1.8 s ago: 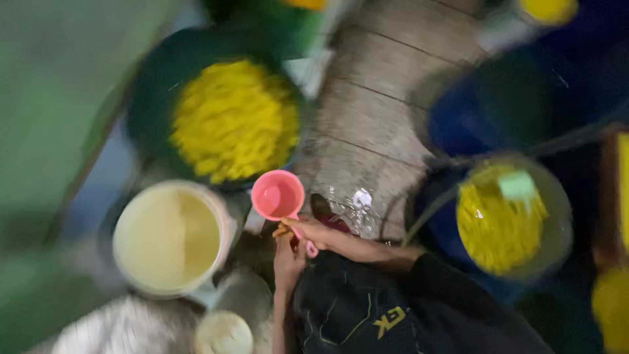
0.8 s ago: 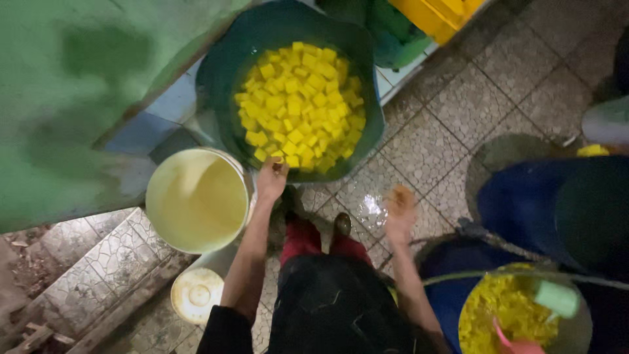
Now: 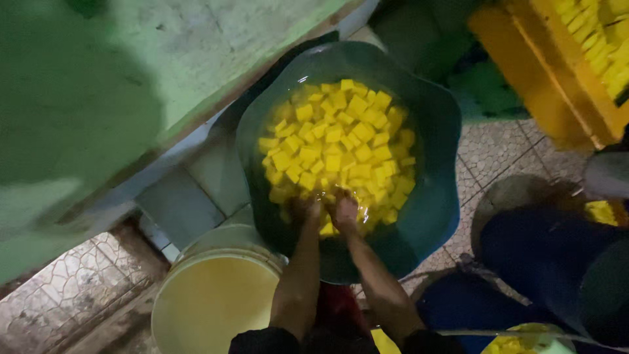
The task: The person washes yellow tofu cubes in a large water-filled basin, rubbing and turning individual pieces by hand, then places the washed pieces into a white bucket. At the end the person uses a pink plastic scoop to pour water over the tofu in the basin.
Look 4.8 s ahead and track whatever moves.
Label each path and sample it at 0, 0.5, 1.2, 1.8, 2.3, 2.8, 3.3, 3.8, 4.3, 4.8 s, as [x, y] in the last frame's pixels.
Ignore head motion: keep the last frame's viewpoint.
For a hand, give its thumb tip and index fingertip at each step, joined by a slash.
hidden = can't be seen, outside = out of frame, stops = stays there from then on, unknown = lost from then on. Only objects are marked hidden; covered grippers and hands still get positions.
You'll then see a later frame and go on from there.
small white lidded bucket: [195, 353] [195, 353] [195, 353] [195, 353] [195, 353] [195, 353] [195, 353] [194, 351] [243, 338] [389, 267]
stack of yellow tofu cubes: hidden [317, 191] [303, 179] [306, 183] [314, 184] [277, 262] [269, 265] [264, 268] stops
left hand: [306, 177]/[309, 178] [306, 169]/[312, 164] [281, 168]/[286, 155] [274, 174]/[282, 157] [280, 186]/[289, 167] [211, 301]/[232, 264] outside [169, 353]/outside outside/[213, 351] [326, 347]/[321, 327]
right hand: [317, 193]/[330, 179] [332, 143]/[330, 120] [293, 102]/[286, 84] [306, 139]/[311, 118] [333, 180]/[334, 161] [252, 300]/[239, 272] [243, 291]/[259, 265] [221, 288]/[228, 259] outside outside

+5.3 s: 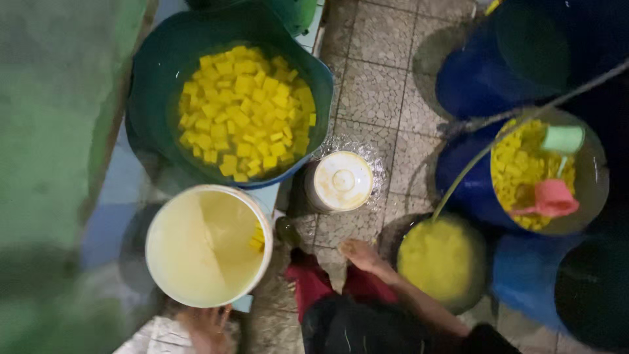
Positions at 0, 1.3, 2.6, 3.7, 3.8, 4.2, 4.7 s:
large open white bucket: [209, 246] [345, 212] [381, 143] [390, 124] stops
left hand: [190, 303]/[192, 291] [295, 237]/[286, 208] [389, 132]/[387, 124] [379, 123]/[374, 116] [310, 114]/[304, 110] [252, 136]/[244, 117] [241, 124]/[244, 128]
right hand: [328, 245]/[328, 240] [380, 253]/[392, 240] [404, 183]/[427, 175] [410, 147]/[424, 134] [355, 133]/[357, 119] [260, 102]/[267, 85] [252, 105]/[256, 92]

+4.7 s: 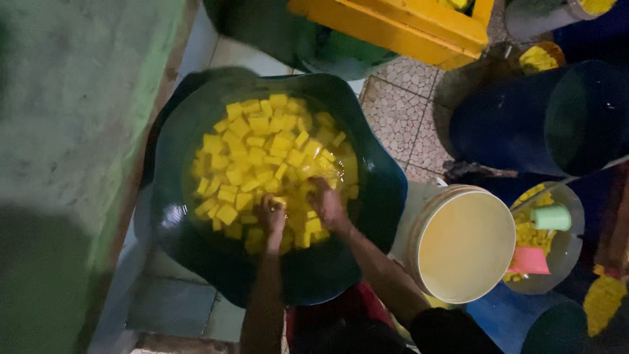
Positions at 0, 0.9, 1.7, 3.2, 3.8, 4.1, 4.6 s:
stack of yellow tofu cubes: [278, 204] [276, 200] [346, 227] hidden hidden hidden hidden
stack of yellow tofu cubes: hidden hidden hidden hidden [267, 187] [259, 195] [257, 196]
left hand: [275, 191]/[275, 191] [253, 175]/[274, 167] [333, 208]/[367, 197] [288, 168]/[274, 149] [256, 169]/[263, 167] [243, 176]/[254, 172] [244, 181]/[256, 175]
right hand: [301, 186]/[305, 165] [286, 157]/[288, 127] [366, 264]/[375, 217] [301, 161]/[317, 146] [286, 187]/[285, 164] [267, 165]/[272, 131] [265, 166]/[259, 142]

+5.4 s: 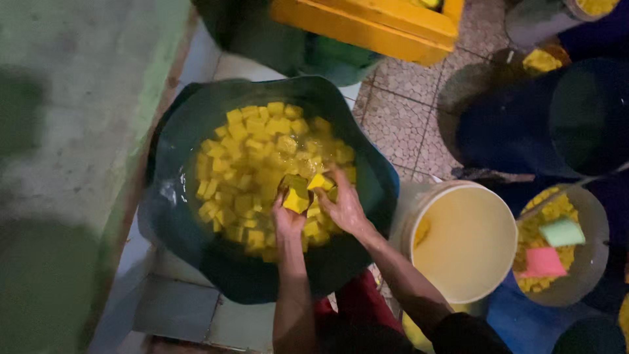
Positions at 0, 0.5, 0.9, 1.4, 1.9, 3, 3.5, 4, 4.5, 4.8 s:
stack of yellow tofu cubes: [295, 194] [400, 230] [421, 204] hidden hidden hidden hidden [415, 204] stops
stack of yellow tofu cubes: hidden hidden hidden hidden hidden [253, 169] [254, 177] [310, 182] [426, 235] [413, 204]
left hand: [278, 183]/[287, 171] [377, 212]/[395, 193] [351, 228]/[351, 209] [278, 223]/[271, 215] [300, 177]/[293, 159] [236, 155]/[243, 147] [227, 174]/[247, 156] [278, 180]/[301, 163] [426, 212]/[423, 197] [366, 231]/[360, 216]
right hand: [317, 193]/[323, 169] [412, 252]/[412, 212] [414, 225]/[411, 208] [418, 203]/[423, 199] [309, 158]/[302, 139] [257, 158]/[257, 137] [250, 131]/[247, 111] [340, 216]/[347, 188] [434, 223]/[420, 206] [422, 190]/[416, 189]

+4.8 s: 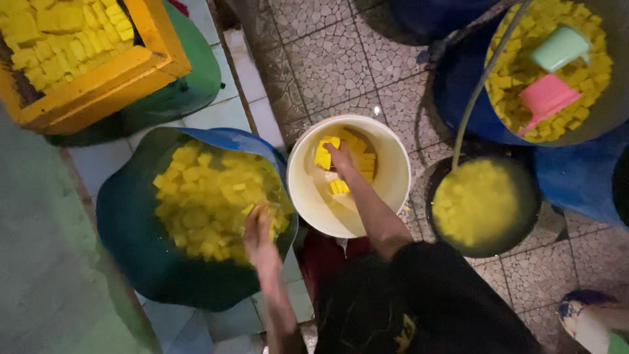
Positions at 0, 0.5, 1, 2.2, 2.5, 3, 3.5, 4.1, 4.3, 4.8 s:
stack of yellow tofu cubes: hidden hidden hidden [188, 215] [182, 221] [177, 230] [180, 230] [325, 181] [336, 171] hidden
left hand: [264, 217]/[259, 206] [230, 266]/[227, 258] [224, 209]/[212, 201] [171, 217]/[175, 204] [170, 217]/[173, 207] [158, 242]/[158, 224] [162, 244]/[165, 222] [268, 197]/[252, 168] [268, 203]/[257, 182] [246, 238]/[239, 228]
right hand: [320, 138]/[324, 135] [310, 145]/[317, 140] [225, 199]/[219, 185] [171, 199]/[163, 185] [170, 184]/[157, 171] [154, 188]/[140, 177] [162, 223]/[153, 206] [319, 175]/[322, 156] [327, 165]/[332, 158] [298, 182]/[296, 173]

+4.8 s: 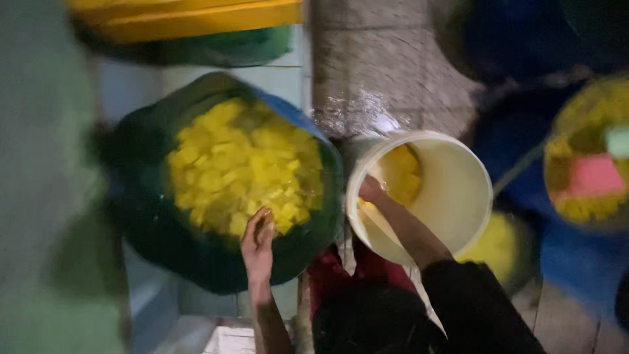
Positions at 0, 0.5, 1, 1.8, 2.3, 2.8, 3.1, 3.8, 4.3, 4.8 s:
stack of yellow tofu cubes: hidden hidden [219, 182] [215, 163] [207, 180] [195, 193] [184, 205] [316, 196] [372, 178] hidden
left hand: [269, 224]/[263, 211] [235, 179]/[219, 157] [203, 168]/[208, 162] [198, 152]/[206, 144] [189, 172]/[196, 162] [166, 193]/[173, 174] [172, 203]/[175, 190] [296, 177]/[309, 150] [307, 206]/[299, 186] [241, 211]/[236, 203]
right hand: [336, 182]/[336, 171] [263, 172]/[261, 161] [224, 179]/[228, 156] [206, 120]/[211, 100] [200, 130]/[195, 106] [187, 159]/[164, 144] [194, 164]/[187, 150] [305, 199]/[326, 157] [368, 176]/[381, 152] [380, 164]/[384, 154]

